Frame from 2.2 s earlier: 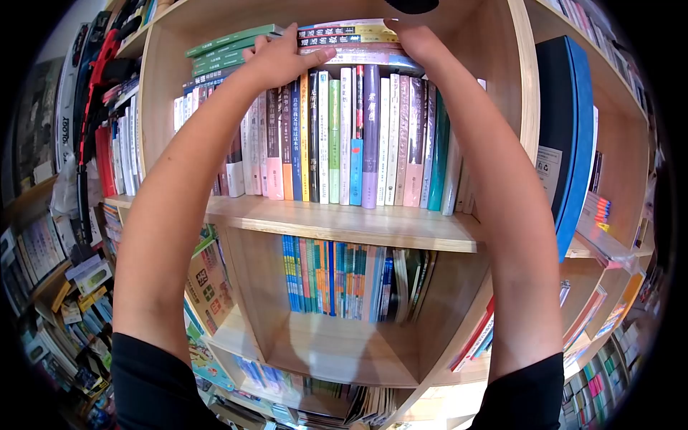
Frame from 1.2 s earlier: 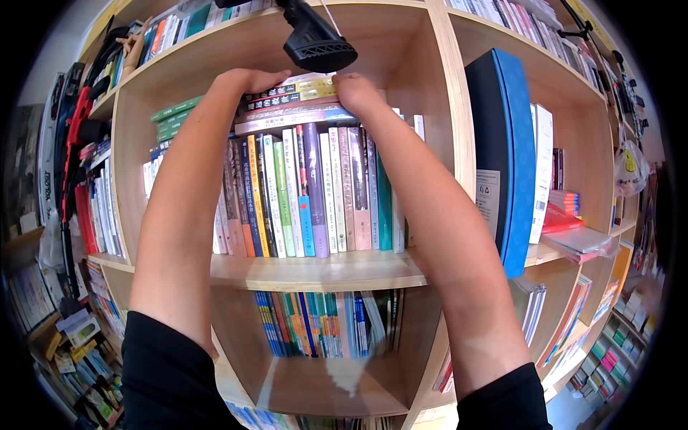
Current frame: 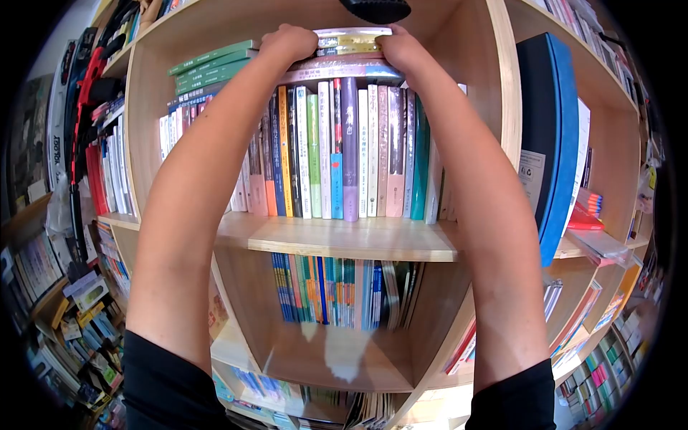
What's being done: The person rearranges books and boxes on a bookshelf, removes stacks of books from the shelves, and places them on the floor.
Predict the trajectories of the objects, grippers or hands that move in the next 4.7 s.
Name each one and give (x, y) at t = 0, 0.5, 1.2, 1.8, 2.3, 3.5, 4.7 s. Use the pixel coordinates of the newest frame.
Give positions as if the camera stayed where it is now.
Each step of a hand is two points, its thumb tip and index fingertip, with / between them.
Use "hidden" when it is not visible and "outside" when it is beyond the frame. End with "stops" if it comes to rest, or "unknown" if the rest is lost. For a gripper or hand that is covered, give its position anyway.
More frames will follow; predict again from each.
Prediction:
small stack of black-and-yellow and white books: (342, 41) (337, 42) (334, 42) (333, 37) (334, 37) (339, 40) (324, 50)
left hand: (307, 38)/(298, 39) (306, 32)/(299, 40) (307, 24)/(300, 34) (295, 33)/(277, 32) (313, 49)/(269, 41) (312, 43)/(280, 53) (270, 60)/(258, 53)
right hand: (378, 37)/(383, 27) (380, 42)/(388, 30) (378, 26)/(387, 34) (383, 28)/(402, 30) (382, 30)/(399, 34) (384, 46)/(388, 49) (383, 33)/(418, 42)

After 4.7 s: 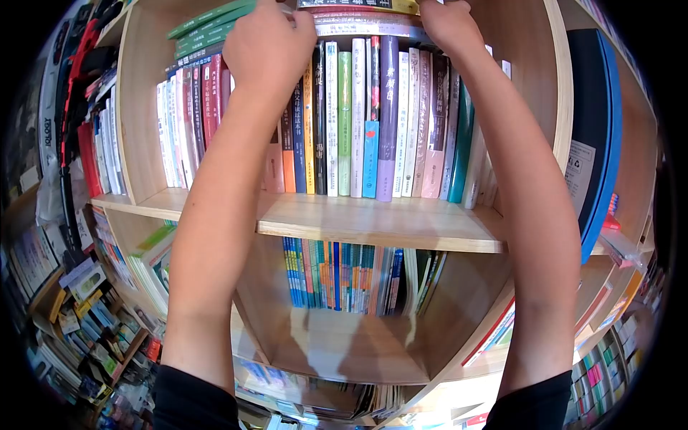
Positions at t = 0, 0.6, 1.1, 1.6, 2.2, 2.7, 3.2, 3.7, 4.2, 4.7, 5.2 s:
right hand: outside/(459, 12) (416, 2)/(449, 12) outside/(446, 4) (418, 0)/(447, 14) (410, 0)/(441, 5) outside/(427, 9) outside/(438, 2) outside/(441, 2) outside outside outside

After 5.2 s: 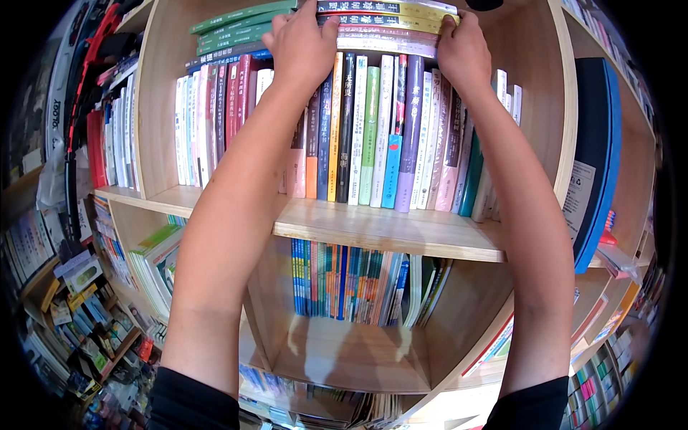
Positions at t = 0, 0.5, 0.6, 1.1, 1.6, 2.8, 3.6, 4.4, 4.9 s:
thin red hardcover book: (607, 238) (607, 238) (607, 238) (607, 238) (607, 238) (607, 238) (607, 238) (589, 227) (587, 224)
left hand: (332, 19)/outside (286, 16)/outside (288, 18)/outside (307, 29)/outside (307, 33)/(268, 3) (302, 37)/(265, 1) (571, 200)/(589, 131) (559, 226)/(548, 180) unknown
right hand: (446, 17)/(460, 15) (439, 17)/(463, 14) (435, 17)/(459, 14) (432, 17)/(455, 19) (432, 19)/(456, 17) (308, 137)/(302, 83) (510, 411)/(510, 406) (615, 227)/(616, 230) (606, 233)/(612, 238)

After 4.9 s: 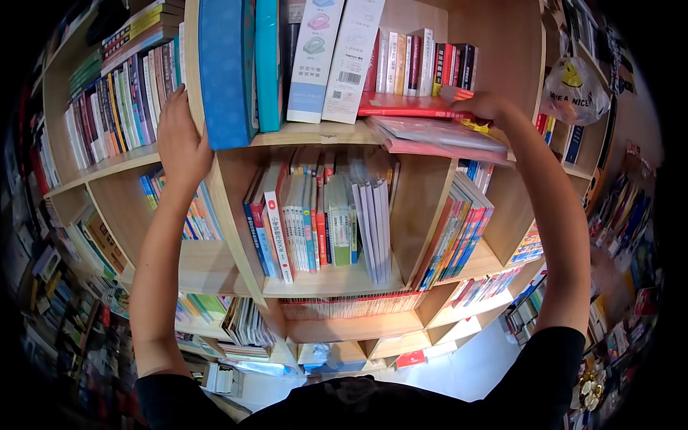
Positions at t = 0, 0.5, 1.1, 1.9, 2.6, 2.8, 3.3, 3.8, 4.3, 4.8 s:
thin red hardcover book: (414, 106) (362, 59) (363, 60) (361, 59) (361, 59) (361, 59) stops
right hand: (447, 112)/(470, 121) (365, 25)/(376, 6) (368, 51)/(370, 0) (355, 59)/(352, 2) (366, 65)/(366, 7) (364, 64)/(366, 9) (385, 49)/(381, 2) (410, 50)/(403, 8) (413, 44)/(401, 2) (176, 131)/(168, 114)

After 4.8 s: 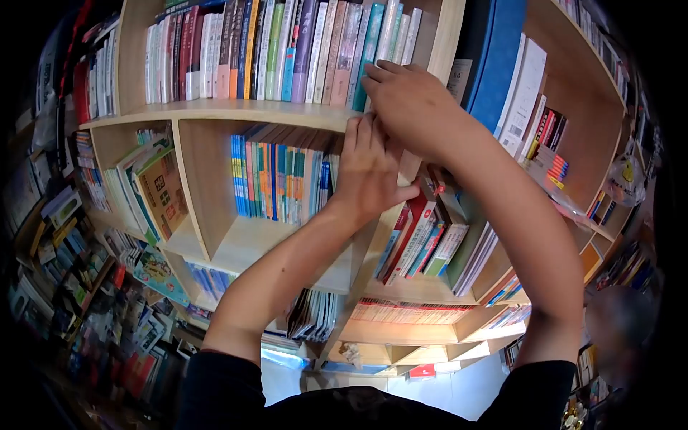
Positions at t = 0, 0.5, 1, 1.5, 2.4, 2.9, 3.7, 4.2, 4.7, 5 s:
left hand: (412, 183)/(400, 129) (424, 182)/(402, 128) (413, 169)/(417, 133) (416, 178)/(405, 143) (519, 275)/(515, 268) (530, 278)/(527, 273) (579, 267)/(576, 263) (567, 279)/(570, 259) (573, 297)/(577, 283) (575, 305)/(578, 289)
right hand: (388, 111)/(374, 86) (384, 99)/(386, 95) (444, 343)/(443, 327) (525, 316)/(521, 310) (536, 309)/(533, 304) (573, 275)/(573, 270) (598, 252)/(606, 237) (601, 256)/(607, 244) (587, 278)/(601, 267) (580, 276)/(597, 268)

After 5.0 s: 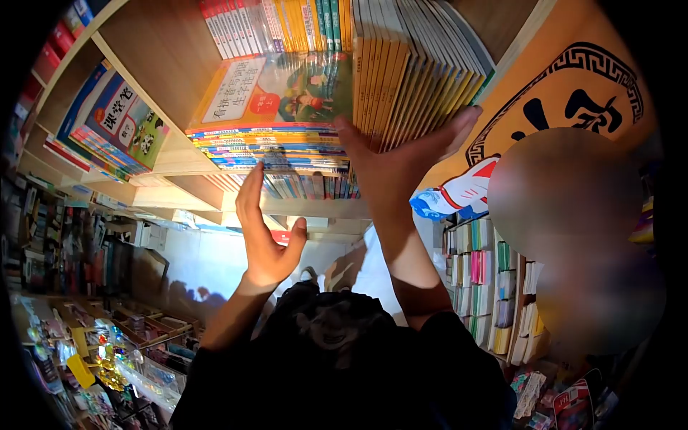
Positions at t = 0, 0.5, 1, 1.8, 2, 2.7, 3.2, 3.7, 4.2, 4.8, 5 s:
stack of yellow workbooks: (411, 81) (401, 59) (389, 82) (429, 136) (441, 175) (425, 225) (448, 317) (409, 310) (352, 305) (327, 307) (327, 302)
left hand: (294, 218)/(261, 170) (269, 219)/(246, 178) (308, 215)/(320, 202) (349, 168)/(388, 155) unknown
right hand: (349, 125)/(472, 112) (353, 106)/(461, 103) (358, 109)/(462, 103) (365, 219)/(502, 231) (376, 256)/(524, 225) (411, 361)/(528, 263) (499, 382)/(516, 350) (451, 323)/(441, 317) (400, 304)/(390, 300) (361, 299)/(356, 299) (359, 296)/(355, 295)

